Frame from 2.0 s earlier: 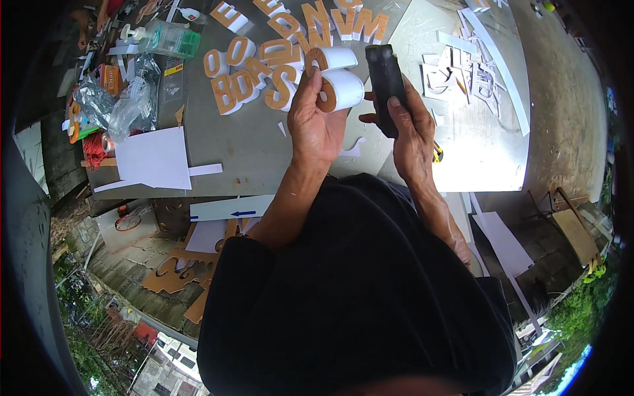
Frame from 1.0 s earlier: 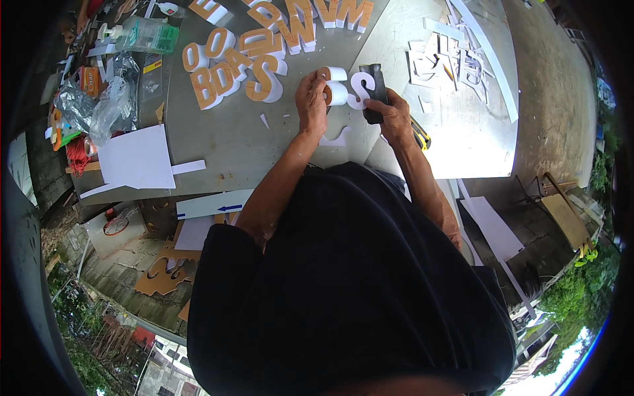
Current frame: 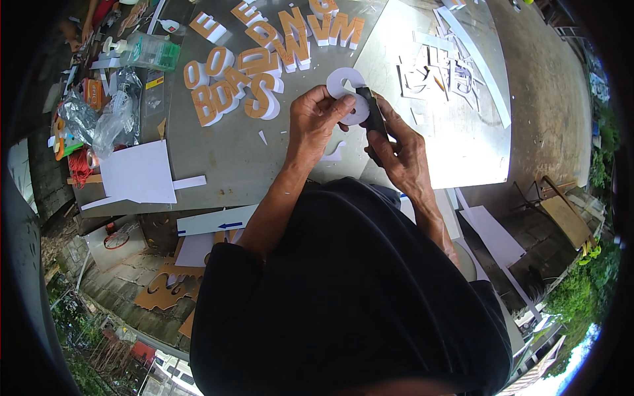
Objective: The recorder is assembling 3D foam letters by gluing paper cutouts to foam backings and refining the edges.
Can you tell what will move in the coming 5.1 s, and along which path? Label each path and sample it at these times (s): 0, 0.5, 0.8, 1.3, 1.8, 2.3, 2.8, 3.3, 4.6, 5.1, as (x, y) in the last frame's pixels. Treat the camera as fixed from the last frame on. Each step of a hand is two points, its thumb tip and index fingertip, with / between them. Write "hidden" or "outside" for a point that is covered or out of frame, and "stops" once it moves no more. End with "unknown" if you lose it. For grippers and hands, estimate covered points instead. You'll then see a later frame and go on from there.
black sandpaper pad: (374, 117) (378, 112) (384, 116) (382, 118) (380, 120) (376, 116) (374, 119) (380, 124) (380, 124) (377, 129)
flat white foam letter S: (348, 96) (355, 89) (366, 98) (367, 101) (363, 103) (359, 102) (353, 101) (331, 89) (359, 96) (359, 99)
left hand: (352, 99)/(351, 94) (363, 94)/(362, 85) (370, 100)/(366, 92) (372, 108)/(368, 100) (368, 109)/(363, 105) (363, 113)/(361, 101) (361, 107)/(358, 101) (334, 91)/(334, 85) (371, 106)/(370, 94) (370, 109)/(367, 97)
right hand: (379, 132)/(377, 98) (378, 131)/(385, 91) (386, 133)/(390, 94) (387, 137)/(388, 102) (396, 137)/(382, 109) (389, 135)/(381, 108) (386, 135)/(377, 108) (387, 146)/(387, 115) (386, 134)/(387, 99) (384, 139)/(385, 103)

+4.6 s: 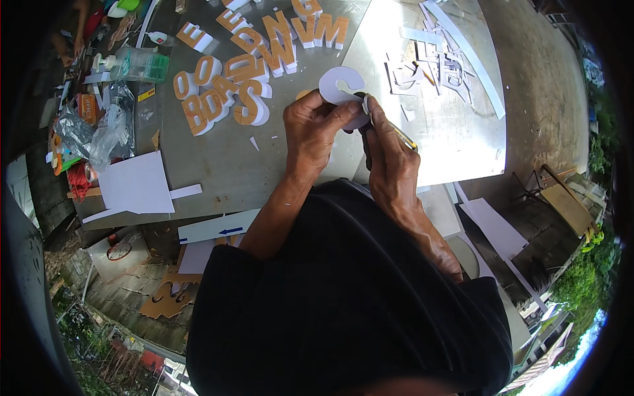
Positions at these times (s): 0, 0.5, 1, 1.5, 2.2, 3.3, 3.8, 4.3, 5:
black sandpaper pad: (366, 124) (364, 129) (362, 125) (362, 127) (366, 83) (357, 126) (373, 112) (361, 105) (378, 106)
flat white foam letter S: (343, 97) (343, 100) (345, 98) (347, 96) (339, 97) (327, 94) (328, 100) (337, 102) (332, 112)
left hand: (356, 106)/(355, 94) (355, 110)/(352, 97) (352, 105)/(351, 94) (355, 100)/(353, 88) (355, 102)/(352, 89) (350, 102)/(345, 88) (347, 109)/(339, 92) (354, 114)/(348, 98) (352, 125)/(344, 110)
right hand: (373, 133)/(371, 98) (371, 139)/(370, 102) (368, 136)/(370, 98) (369, 133)/(372, 99) (371, 109)/(374, 71) (370, 124)/(368, 87) (384, 126)/(375, 89) (378, 129)/(368, 93) (395, 133)/(385, 94)

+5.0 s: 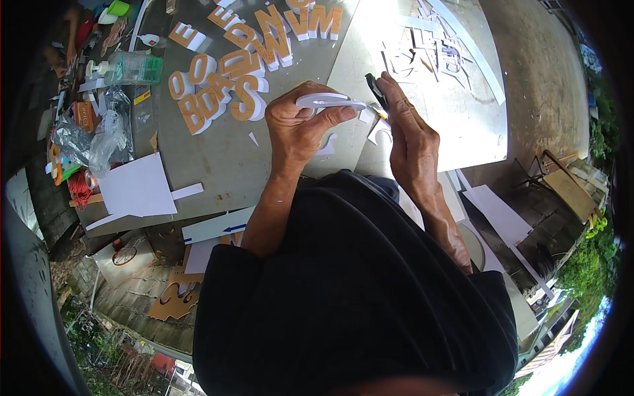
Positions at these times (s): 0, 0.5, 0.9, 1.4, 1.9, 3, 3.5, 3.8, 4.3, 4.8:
black sandpaper pad: (377, 94) (375, 115) (344, 74) (379, 92) (360, 90) (338, 90) (351, 86) (366, 118) (363, 125) (352, 99)
flat white foam letter S: (331, 102) (319, 96) (327, 90) (325, 98) (346, 114) (325, 117) (334, 122) (346, 109) (339, 109) (330, 99)
left hand: (352, 115)/(343, 99) (330, 102)/(322, 89) (344, 89)/(336, 77) (332, 101)/(326, 86) (344, 106)/(345, 94) (328, 108)/(328, 104) (353, 111)/(350, 106) (359, 104)/(354, 99) (356, 106)/(353, 101) (348, 89)/(343, 83)
right hand: (396, 121)/(384, 82) (386, 126)/(380, 89) (365, 102)/(353, 67) (389, 87)/(383, 69) (372, 102)/(365, 80) (350, 120)/(343, 86) (369, 122)/(362, 83) (373, 129)/(373, 88) (375, 130)/(366, 93) (364, 117)/(362, 77)

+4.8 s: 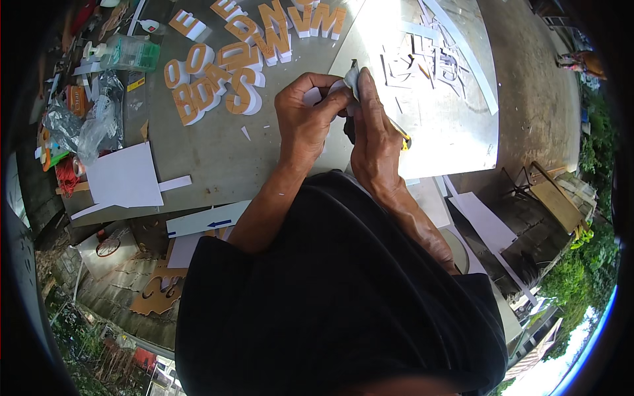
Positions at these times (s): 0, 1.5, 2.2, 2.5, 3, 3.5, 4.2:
black sandpaper pad: (352, 99) (352, 97) (337, 62) (370, 106) (374, 115) (362, 130) (365, 124)
flat white foam letter S: (330, 97) (312, 83) (320, 87) (325, 91) (357, 106) (348, 114) (346, 114)
left hand: (348, 89)/(344, 82) (313, 68)/(308, 67) (338, 89)/(331, 85) (338, 89)/(331, 84) (328, 95)/(343, 80) (348, 118)/(343, 102) (349, 107)/(343, 98)
right hand: (362, 118)/(364, 79) (365, 110)/(370, 72) (353, 92)/(350, 54) (383, 101)/(379, 85) (370, 106)/(362, 96) (362, 112)/(352, 108) (360, 121)/(368, 93)

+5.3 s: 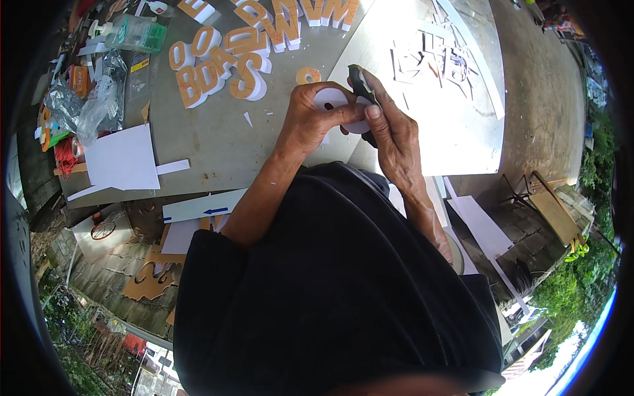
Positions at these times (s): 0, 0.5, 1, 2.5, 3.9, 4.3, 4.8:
black sandpaper pad: (363, 97) (367, 126) (366, 104) (363, 91) (360, 83) (365, 78) (358, 74)
flat white foam letter S: (342, 109) (343, 104) (337, 102) (337, 89) stops
left hand: (357, 113)/(355, 106) (361, 104)/(357, 98) (357, 108)/(353, 102) (359, 90)/(355, 84) (350, 92)/(352, 85) (364, 92)/(360, 91) (362, 98)/(361, 97)
right hand: (370, 105)/(367, 74) (374, 124)/(374, 87) (372, 121)/(370, 84) (369, 101)/(366, 66) (364, 109)/(370, 69) (371, 108)/(378, 69) (361, 107)/(375, 65)

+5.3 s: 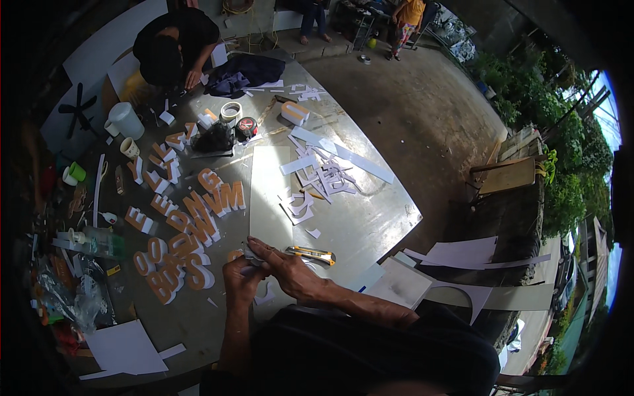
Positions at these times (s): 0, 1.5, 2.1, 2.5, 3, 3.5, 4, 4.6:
black sandpaper pad: (251, 252) (263, 258) (262, 262) (251, 234) (264, 249) (282, 253) (273, 254) (280, 265)
flat white foam letter S: (250, 265) (249, 253) (245, 252) (247, 250) (235, 255) (227, 254) (249, 262) (267, 274)
left hand: (267, 267)/(265, 262) (253, 244)/(253, 242) (245, 240)/(246, 240) (254, 245)/(254, 243) (237, 248)/(235, 244) (216, 246)/(221, 243) (240, 252)/(247, 253) (258, 255)/(263, 255)
right hand: (269, 265)/(255, 240) (269, 264)/(262, 237) (266, 258)/(258, 233) (262, 247)/(252, 220) (272, 255)/(258, 231) (284, 242)/(274, 236) (262, 248)/(267, 251) (263, 270)/(281, 263)

